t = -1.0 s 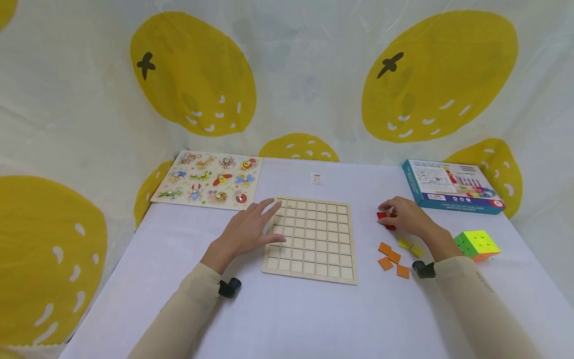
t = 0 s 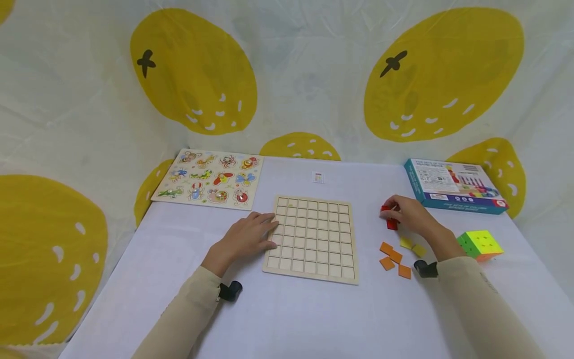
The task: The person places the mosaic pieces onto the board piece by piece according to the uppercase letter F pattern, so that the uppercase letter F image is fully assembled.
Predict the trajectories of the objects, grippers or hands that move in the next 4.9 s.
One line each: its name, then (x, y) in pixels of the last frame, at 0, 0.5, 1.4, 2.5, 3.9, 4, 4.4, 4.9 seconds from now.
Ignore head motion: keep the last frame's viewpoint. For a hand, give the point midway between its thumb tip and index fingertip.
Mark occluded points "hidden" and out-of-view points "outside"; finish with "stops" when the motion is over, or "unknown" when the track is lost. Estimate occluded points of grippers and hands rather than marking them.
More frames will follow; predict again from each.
red square mosaic tile: (386, 209) (383, 202) (333, 203) (304, 213) stops
right hand: (389, 213) (387, 205) (339, 204) (309, 214) (309, 214) (311, 213) (338, 208) (381, 213)

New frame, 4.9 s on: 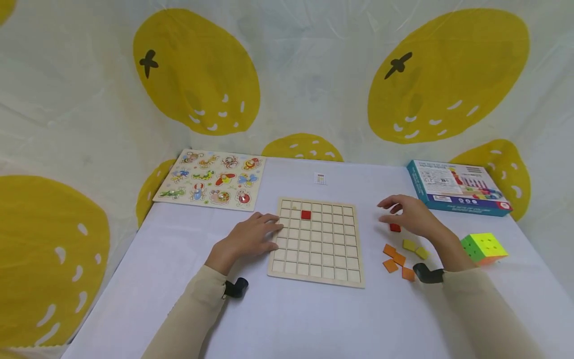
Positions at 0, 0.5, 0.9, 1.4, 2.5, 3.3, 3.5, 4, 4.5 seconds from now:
red square mosaic tile: (395, 227) (395, 226) (394, 227) (395, 227) (386, 209) (342, 207) (332, 207) (317, 215) (316, 215)
right hand: (384, 215) (399, 228) (401, 230) (402, 231) (392, 211) (349, 208) (340, 208) (322, 217) (321, 217)

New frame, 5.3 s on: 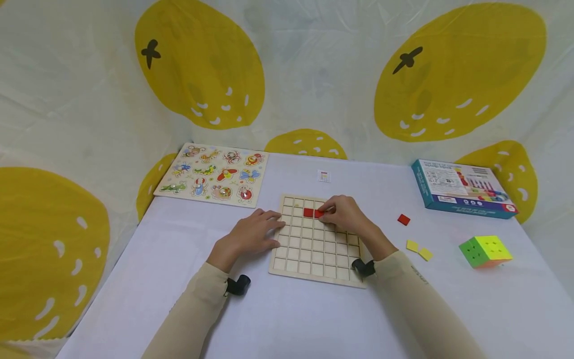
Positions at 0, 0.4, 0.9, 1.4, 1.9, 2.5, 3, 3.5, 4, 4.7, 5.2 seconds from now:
red square mosaic tile: (404, 219) (404, 219) (404, 219) (404, 219) (404, 219) (404, 220) (404, 221) (409, 215) (386, 207) (343, 205) (330, 213)
right hand: (325, 216) (325, 216) (335, 210) (386, 204) (409, 220) (409, 224) (410, 225) (413, 218) (390, 207) (350, 206) (337, 214)

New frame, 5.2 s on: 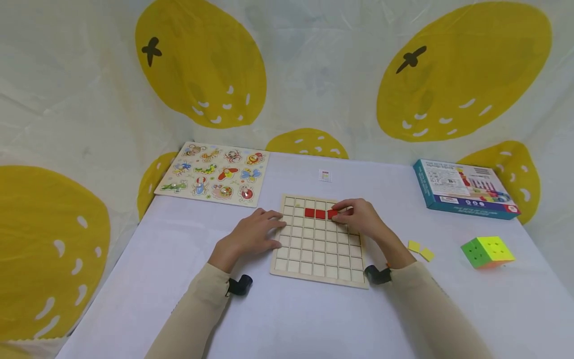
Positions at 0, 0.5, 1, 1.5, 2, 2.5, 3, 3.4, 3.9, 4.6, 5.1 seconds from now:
orange square mosaic tile: (394, 251) (394, 251) (394, 251) (394, 251) (394, 251) (394, 251) (393, 249) (394, 250) (392, 235) (369, 235) (338, 227)
right hand: (339, 214) (337, 217) (338, 217) (338, 217) (367, 213) (394, 239) (397, 252) (399, 253) (396, 240) (375, 236) (344, 228)

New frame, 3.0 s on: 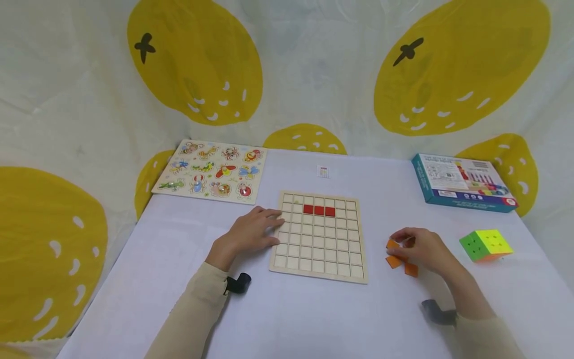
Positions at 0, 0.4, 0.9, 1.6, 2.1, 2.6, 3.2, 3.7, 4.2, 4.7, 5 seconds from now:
orange square mosaic tile: (392, 244) (393, 245) (391, 230) (368, 231) (336, 223) (312, 221) (309, 219) stops
right hand: (396, 247) (398, 249) (395, 235) (374, 232) (343, 224) (318, 222) (315, 221) (315, 222) (315, 222) (318, 220) (342, 219)

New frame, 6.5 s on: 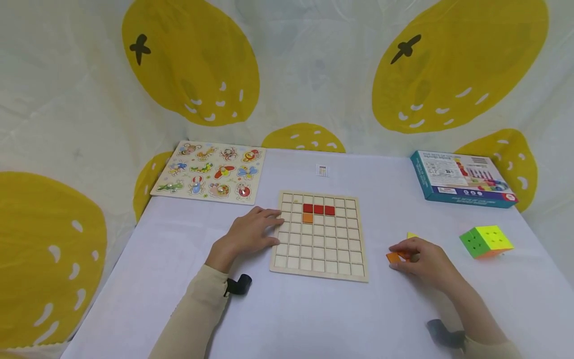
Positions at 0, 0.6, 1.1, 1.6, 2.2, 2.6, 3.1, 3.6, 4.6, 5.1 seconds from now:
orange square mosaic tile: (393, 258) (393, 257) (394, 248) (377, 234) (338, 221) (316, 224) (309, 227) stops
right hand: (396, 259) (398, 260) (399, 252) (384, 235) (345, 221) (323, 225) (315, 230) (312, 231) (337, 229) (382, 236)

